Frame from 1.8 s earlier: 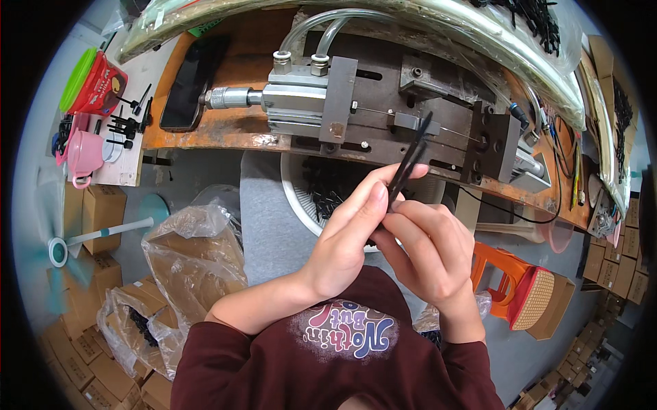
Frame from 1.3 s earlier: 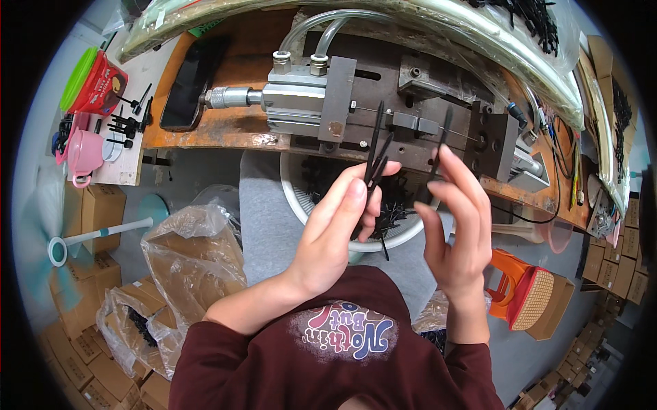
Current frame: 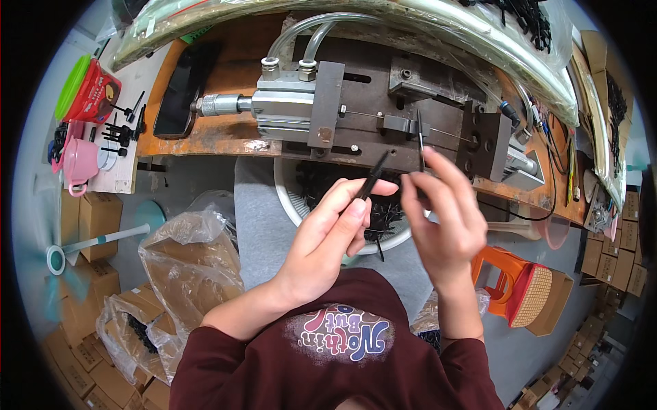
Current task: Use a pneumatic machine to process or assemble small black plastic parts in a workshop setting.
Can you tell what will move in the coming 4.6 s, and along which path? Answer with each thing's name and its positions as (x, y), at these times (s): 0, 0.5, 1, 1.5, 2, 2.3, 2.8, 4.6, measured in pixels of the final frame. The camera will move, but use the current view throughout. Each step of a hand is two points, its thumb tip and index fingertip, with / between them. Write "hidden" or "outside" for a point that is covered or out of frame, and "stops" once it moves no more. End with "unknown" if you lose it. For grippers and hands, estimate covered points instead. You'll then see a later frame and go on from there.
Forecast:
black plastic stem part: (421, 149) (407, 127) (401, 137) hidden hidden hidden hidden hidden
black plastic stem part: (368, 187) (343, 208) (348, 203) (408, 122) (402, 140) hidden hidden hidden
black plastic stem part: (373, 177) (322, 178) (316, 170) (336, 179) (342, 151) (328, 165) (389, 168) hidden
left hand: (363, 202)/(385, 186) (333, 189)/(361, 195) (337, 180)/(365, 181) (366, 212)/(368, 150) (338, 215)/(340, 168) (324, 220)/(325, 186) (376, 217)/(389, 191) unknown
right hand: (410, 182)/(419, 174) (392, 177)/(401, 161) (372, 246)/(383, 218) (401, 187)/(406, 172) (408, 192)/(420, 177) (409, 233)/(408, 229) (361, 224)/(355, 211) (351, 256)/(350, 253)

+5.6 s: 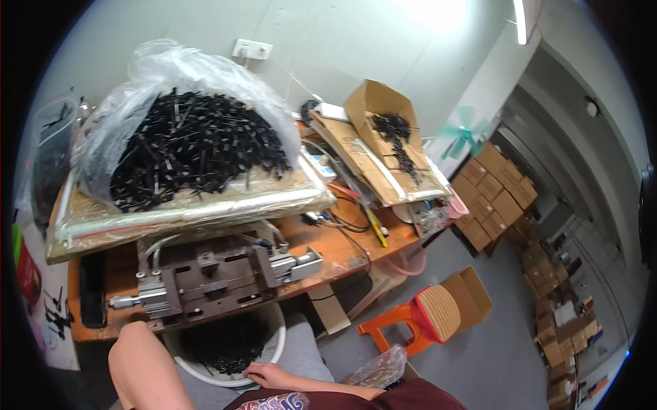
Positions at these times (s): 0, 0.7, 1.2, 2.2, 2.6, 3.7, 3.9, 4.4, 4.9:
black plastic stem part: hidden hidden hidden hidden hidden hidden hidden (255, 148) (226, 295)
black plastic stem part: hidden hidden hidden hidden hidden hidden (218, 182) (257, 141) (234, 271)
left hand: outside/(255, 386) outside/(260, 379) outside/(261, 395) outside outside (257, 373)/(247, 349) (257, 372)/(248, 350) (244, 362)/(243, 341) (224, 322)/(218, 299)
right hand: (252, 377)/(249, 374) (249, 376)/(246, 375) (255, 375)/(251, 372) outside/(343, 400) (389, 401)/(423, 398) (238, 175)/(228, 169) (223, 185)/(214, 173) (248, 139)/(249, 139) (239, 260)/(228, 261)

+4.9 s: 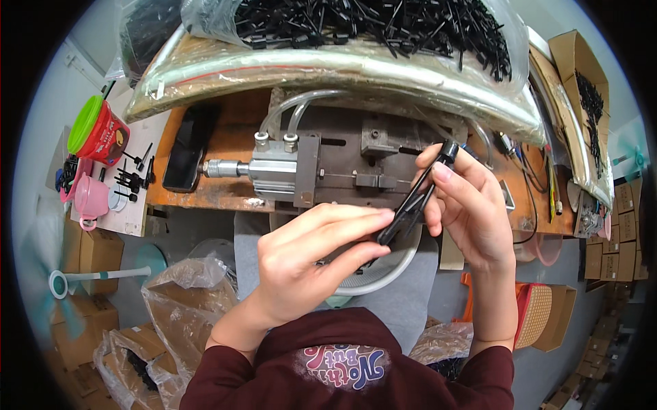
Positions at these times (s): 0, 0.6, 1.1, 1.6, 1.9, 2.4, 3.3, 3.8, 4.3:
black plastic stem part: (402, 215) (378, 174) (374, 195) hidden hidden hidden hidden hidden hidden
black plastic stem part: (416, 200) (471, 201) (415, 237) (379, 175) (377, 174) hidden hidden hidden hidden
black plastic stem part: (425, 179) (478, 205) (426, 207) (468, 215) (423, 211) (374, 173) hidden hidden hidden
left hand: (371, 247)/(383, 214) (370, 234)/(374, 216) (398, 273)/(407, 240) (371, 234)/(374, 217) (369, 235)/(371, 216) (348, 303)/(350, 290) (349, 286)/(353, 261) (355, 282)/(360, 259) (363, 288)/(369, 268)
right hand: (442, 167)/(418, 159) (469, 219)/(480, 202) (412, 241)/(415, 226) (447, 235)/(470, 200) (412, 238)/(424, 217) (381, 230)/(382, 217) (365, 271)/(358, 258) (416, 179)/(413, 169) (469, 51)/(444, 18)

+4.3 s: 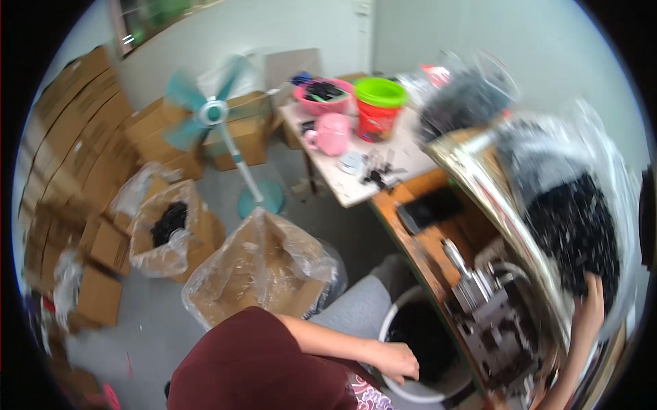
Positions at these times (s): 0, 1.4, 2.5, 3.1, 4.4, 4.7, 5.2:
black plastic stem part: hidden (568, 309) (495, 333) hidden hidden hidden hidden
black plastic stem part: hidden (585, 309) (500, 385) (494, 336) hidden hidden hidden
black plastic stem part: hidden (597, 319) (479, 399) (509, 386) (498, 334) hidden hidden
left hand: (398, 385)/(414, 379) (498, 333)/(520, 311) (464, 362)/(479, 351) (462, 362)/(476, 356) (418, 383)/(436, 373) (414, 389)/(431, 382) (407, 389)/(420, 384)
right hand: (584, 303)/(590, 274) (595, 316)/(596, 305) (496, 383)/(492, 385) (515, 392)/(523, 376) (487, 348)/(507, 334) (560, 242)/(575, 239) (558, 250)/(571, 236)

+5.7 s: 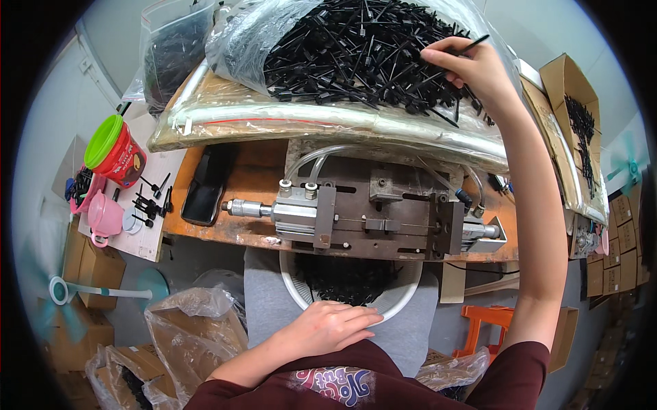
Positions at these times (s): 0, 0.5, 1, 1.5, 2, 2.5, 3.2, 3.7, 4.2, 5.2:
black plastic stem part: (436, 74) (438, 121) (392, 269) (392, 219) (384, 220) (383, 234) hidden hidden hidden hidden
black plastic stem part: hidden hidden (455, 268) (456, 259) (440, 280) (413, 308) (384, 221) (386, 241) hidden hidden
black plastic stem part: hidden hidden (431, 268) (446, 268) (428, 285) (417, 321) (463, 247) (447, 270) (384, 217) hidden
black plastic stem part: (464, 50) (487, 137) (465, 254) (478, 263) (466, 269) (433, 274) (465, 252) (444, 260) (431, 247) (375, 239)
left hand: (370, 335)/(377, 318) (370, 259)/(367, 212) (373, 302)/(383, 279) (373, 269)/(380, 255) (372, 270)/(381, 254) (399, 313)/(417, 289) (380, 273)/(384, 252) (378, 290)/(390, 268) (375, 271)/(381, 254) (209, 181)/(190, 171)
right hand: (424, 55)/(426, 54) (482, 119)/(463, 114) (462, 248)/(447, 232) (468, 266)/(467, 245) (455, 277)/(454, 261) (415, 302)/(415, 282) (471, 280)/(477, 247) (430, 291)/(452, 257) (414, 290)/(431, 269) outside

